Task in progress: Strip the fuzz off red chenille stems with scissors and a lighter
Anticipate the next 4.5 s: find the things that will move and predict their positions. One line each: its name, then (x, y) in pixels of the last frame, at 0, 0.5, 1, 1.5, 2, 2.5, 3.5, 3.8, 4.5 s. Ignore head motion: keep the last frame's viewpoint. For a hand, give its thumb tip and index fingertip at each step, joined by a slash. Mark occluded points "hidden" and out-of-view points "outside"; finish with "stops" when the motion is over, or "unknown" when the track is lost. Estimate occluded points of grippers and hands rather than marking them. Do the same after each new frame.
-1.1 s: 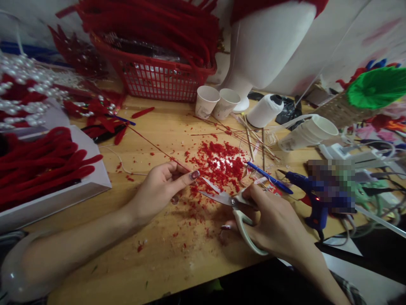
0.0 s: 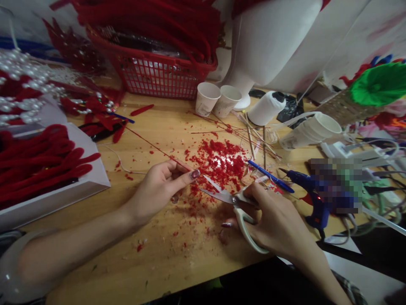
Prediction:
pale-handled scissors: (234, 200) (232, 200) (235, 200) (242, 193) (247, 181) (237, 194) (222, 209) (223, 213) (225, 213)
trimmed red chenille stem: (171, 158) (171, 158) (170, 158) (167, 156) (179, 154) (164, 196) (165, 220) stops
left hand: (200, 173)/(191, 177) (200, 174)/(192, 176) (198, 169)/(190, 174) (195, 166)/(187, 171) (207, 177)/(195, 174) (180, 203)/(187, 201) (178, 217)/(173, 222) (176, 225)/(174, 227) (177, 225)/(173, 227)
right hand: (234, 214)/(249, 207) (233, 211)/(248, 206) (235, 207)/(253, 208) (240, 204)/(253, 202) (238, 190)/(251, 193) (245, 200)/(252, 197) (232, 209)/(231, 207) (232, 211)/(234, 211) (233, 213)/(237, 212)

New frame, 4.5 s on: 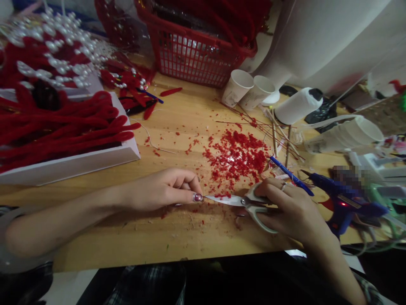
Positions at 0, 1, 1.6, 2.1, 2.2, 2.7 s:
pale-handled scissors: (244, 202) (244, 206) (252, 202) (246, 201) (246, 201) (340, 183)
trimmed red chenille stem: (193, 197) (194, 197) (197, 196) (196, 196) (196, 196) (203, 185)
left hand: (205, 200)/(198, 203) (203, 198)/(198, 203) (205, 197)/(197, 202) (203, 198)/(196, 202) (204, 199)/(196, 202) (202, 186)/(198, 193)
right hand: (253, 202)/(257, 202) (251, 205)/(257, 205) (261, 201)/(265, 201) (257, 200)/(259, 202) (256, 200)/(258, 203) (291, 200)/(294, 196)

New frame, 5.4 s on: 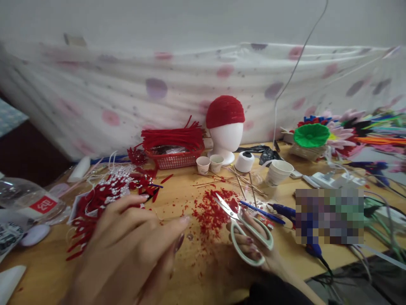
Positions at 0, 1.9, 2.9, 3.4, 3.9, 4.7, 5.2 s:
pale-handled scissors: (240, 220) (167, 201) (154, 215) stops
bunch of trimmed red stems: (213, 180) (218, 171) (212, 170) (205, 179) (219, 159) (133, 151) (154, 157)
right hand: (239, 215)/(238, 225) (233, 167)/(233, 164) (218, 176)/(218, 172) (215, 174)/(214, 171) (226, 159)/(227, 163) (248, 164)/(258, 169) (222, 135)/(215, 136)

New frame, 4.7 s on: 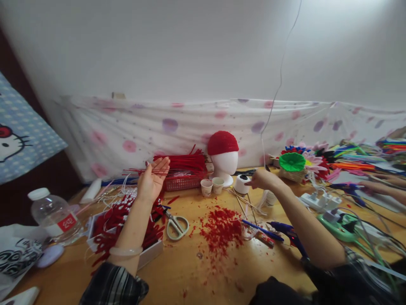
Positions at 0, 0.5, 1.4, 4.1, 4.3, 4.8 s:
bunch of trimmed red stems: (155, 173) (173, 178) (195, 208) (207, 217) stops
left hand: (149, 162)/(161, 159) (171, 168)/(182, 166) (201, 173)/(208, 180) unknown
right hand: (245, 185)/(253, 189) (224, 162)/(219, 162) (191, 203)/(189, 215) (200, 196)/(196, 207) stops

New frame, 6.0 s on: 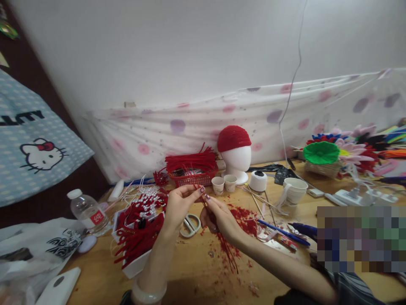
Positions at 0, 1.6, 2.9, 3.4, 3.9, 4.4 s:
bunch of trimmed red stems: (216, 225) (192, 207) (189, 223) stops
trimmed red chenille stem: hidden (223, 217) (210, 228) (207, 227) (209, 228) (200, 218)
small lighter: (286, 243) (286, 243) (286, 243) (282, 239) (278, 236) (237, 203)
left hand: (207, 190)/(202, 187) (207, 192)/(207, 192) (214, 227)/(214, 228) (212, 228)/(213, 233) (212, 231)/(214, 234) (201, 219)/(204, 222)
right hand: (204, 195)/(199, 209) (217, 196)/(217, 202) unknown

